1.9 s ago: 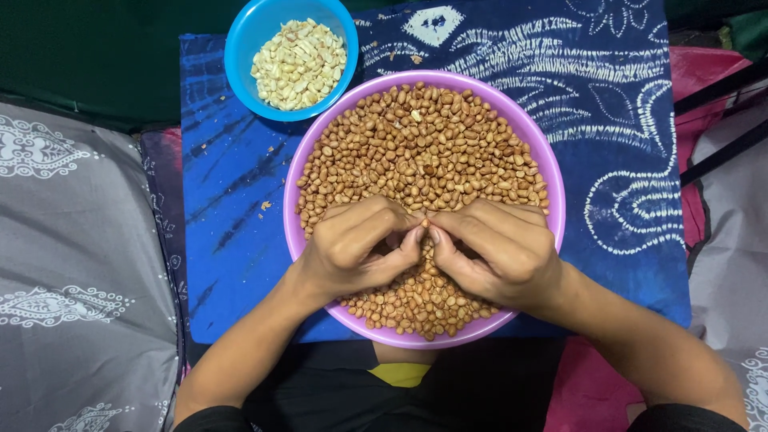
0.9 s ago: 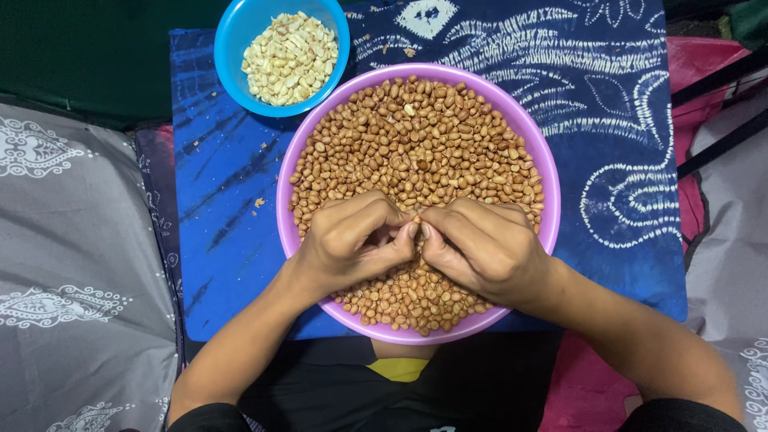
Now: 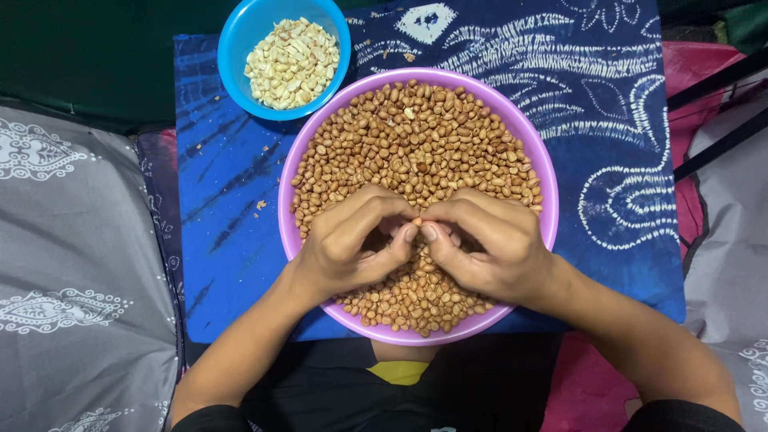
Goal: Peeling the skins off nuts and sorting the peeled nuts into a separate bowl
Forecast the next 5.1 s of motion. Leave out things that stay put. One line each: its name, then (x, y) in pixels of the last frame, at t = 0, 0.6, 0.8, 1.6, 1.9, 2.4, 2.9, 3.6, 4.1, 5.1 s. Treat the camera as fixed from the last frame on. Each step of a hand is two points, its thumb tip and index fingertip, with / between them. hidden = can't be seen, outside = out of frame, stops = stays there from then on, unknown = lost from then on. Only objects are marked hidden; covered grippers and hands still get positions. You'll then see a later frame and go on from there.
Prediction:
peanut: (418, 222) (423, 222) (421, 223) (425, 219) (424, 217) (425, 218) (423, 221) (427, 224) (432, 231) (423, 225)
left hand: (411, 224)/(414, 216) (411, 221)/(415, 218) (410, 222)/(414, 218) (415, 221)/(421, 216) (413, 220)/(419, 214) (414, 216)/(418, 213) (413, 216)/(415, 216) (416, 223)/(419, 225) (420, 228)/(427, 227) (412, 220)/(417, 219)

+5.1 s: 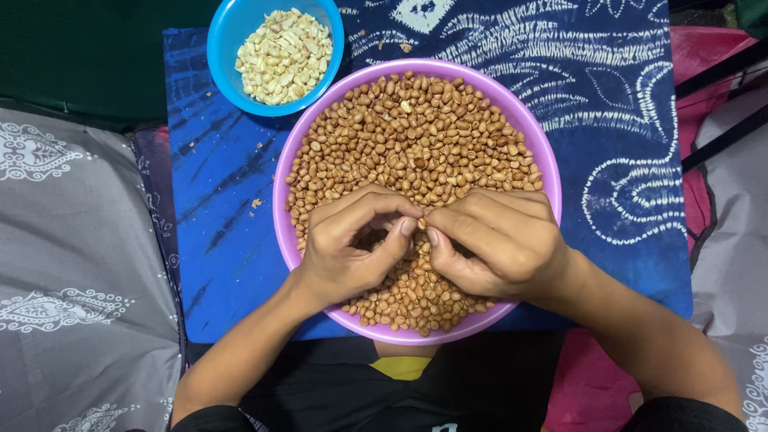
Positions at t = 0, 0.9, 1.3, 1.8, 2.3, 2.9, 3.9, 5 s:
peanut: (421, 222) (422, 224) (439, 213) (420, 215) (421, 217) (421, 216) (424, 222) (424, 215)
right hand: (435, 227)/(428, 225) (431, 222)/(427, 222) (443, 215)/(463, 232) (432, 220)/(425, 219) (431, 221)/(424, 221) (431, 223)/(425, 221) (435, 222)/(427, 218) (439, 221)/(432, 212)

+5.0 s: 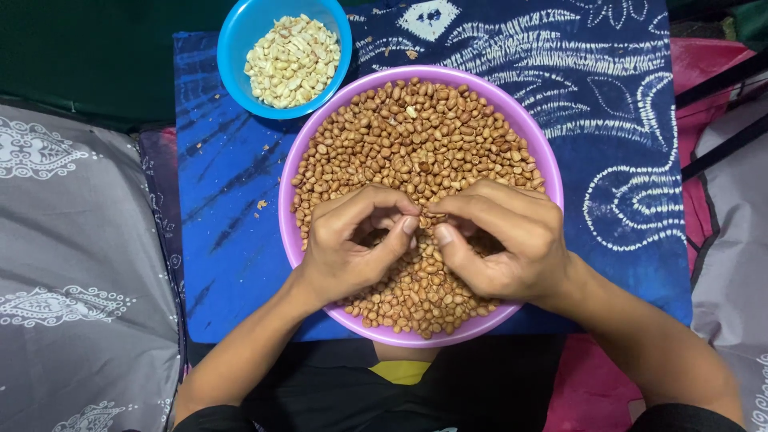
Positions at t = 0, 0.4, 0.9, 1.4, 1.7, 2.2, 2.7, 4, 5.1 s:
left hand: (411, 217)/(412, 212) (406, 211)/(420, 208) (415, 222)/(421, 218) (415, 228)/(424, 226) (419, 233)/(424, 232) (421, 230)/(425, 224) (421, 226)/(422, 221) (425, 230)/(425, 228) (421, 233)/(424, 233)

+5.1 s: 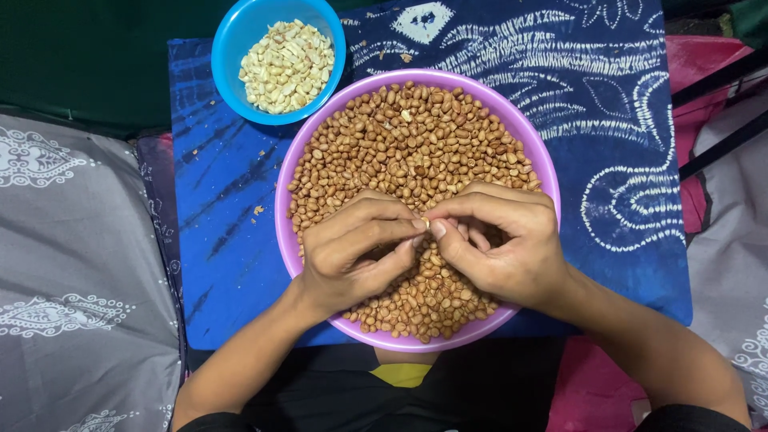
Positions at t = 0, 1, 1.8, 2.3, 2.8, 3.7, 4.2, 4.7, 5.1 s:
right hand: (442, 222)/(432, 219) (435, 221)/(426, 226) (432, 216)/(423, 221) (433, 222)/(426, 224) (431, 228)/(420, 225) (435, 230)/(425, 233) (439, 226)/(425, 229) (432, 231)/(423, 230) (437, 228)/(424, 236)

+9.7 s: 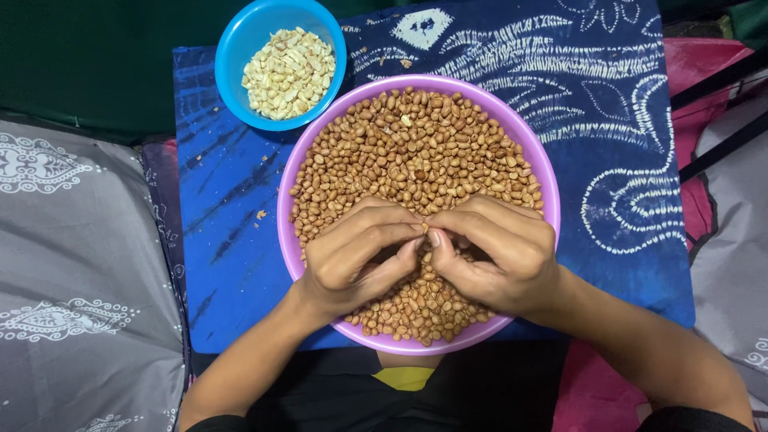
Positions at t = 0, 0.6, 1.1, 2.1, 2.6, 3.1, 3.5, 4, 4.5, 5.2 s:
left hand: (419, 237)/(421, 234) (419, 240)/(422, 242) (416, 235)/(418, 234) (417, 245)/(419, 242) (418, 245)/(420, 244) (414, 234)/(420, 228) (418, 230)/(422, 225) (419, 233)/(423, 230) (402, 212)/(403, 207) (399, 200)/(410, 190)
right hand: (434, 232)/(429, 227) (433, 226)/(428, 230) (436, 225)/(427, 222) (435, 231)/(424, 228) (432, 222)/(424, 224) (435, 224)/(426, 219) (436, 223)/(422, 221) (439, 219)/(425, 210) (443, 203)/(441, 209) (432, 222)/(426, 217)

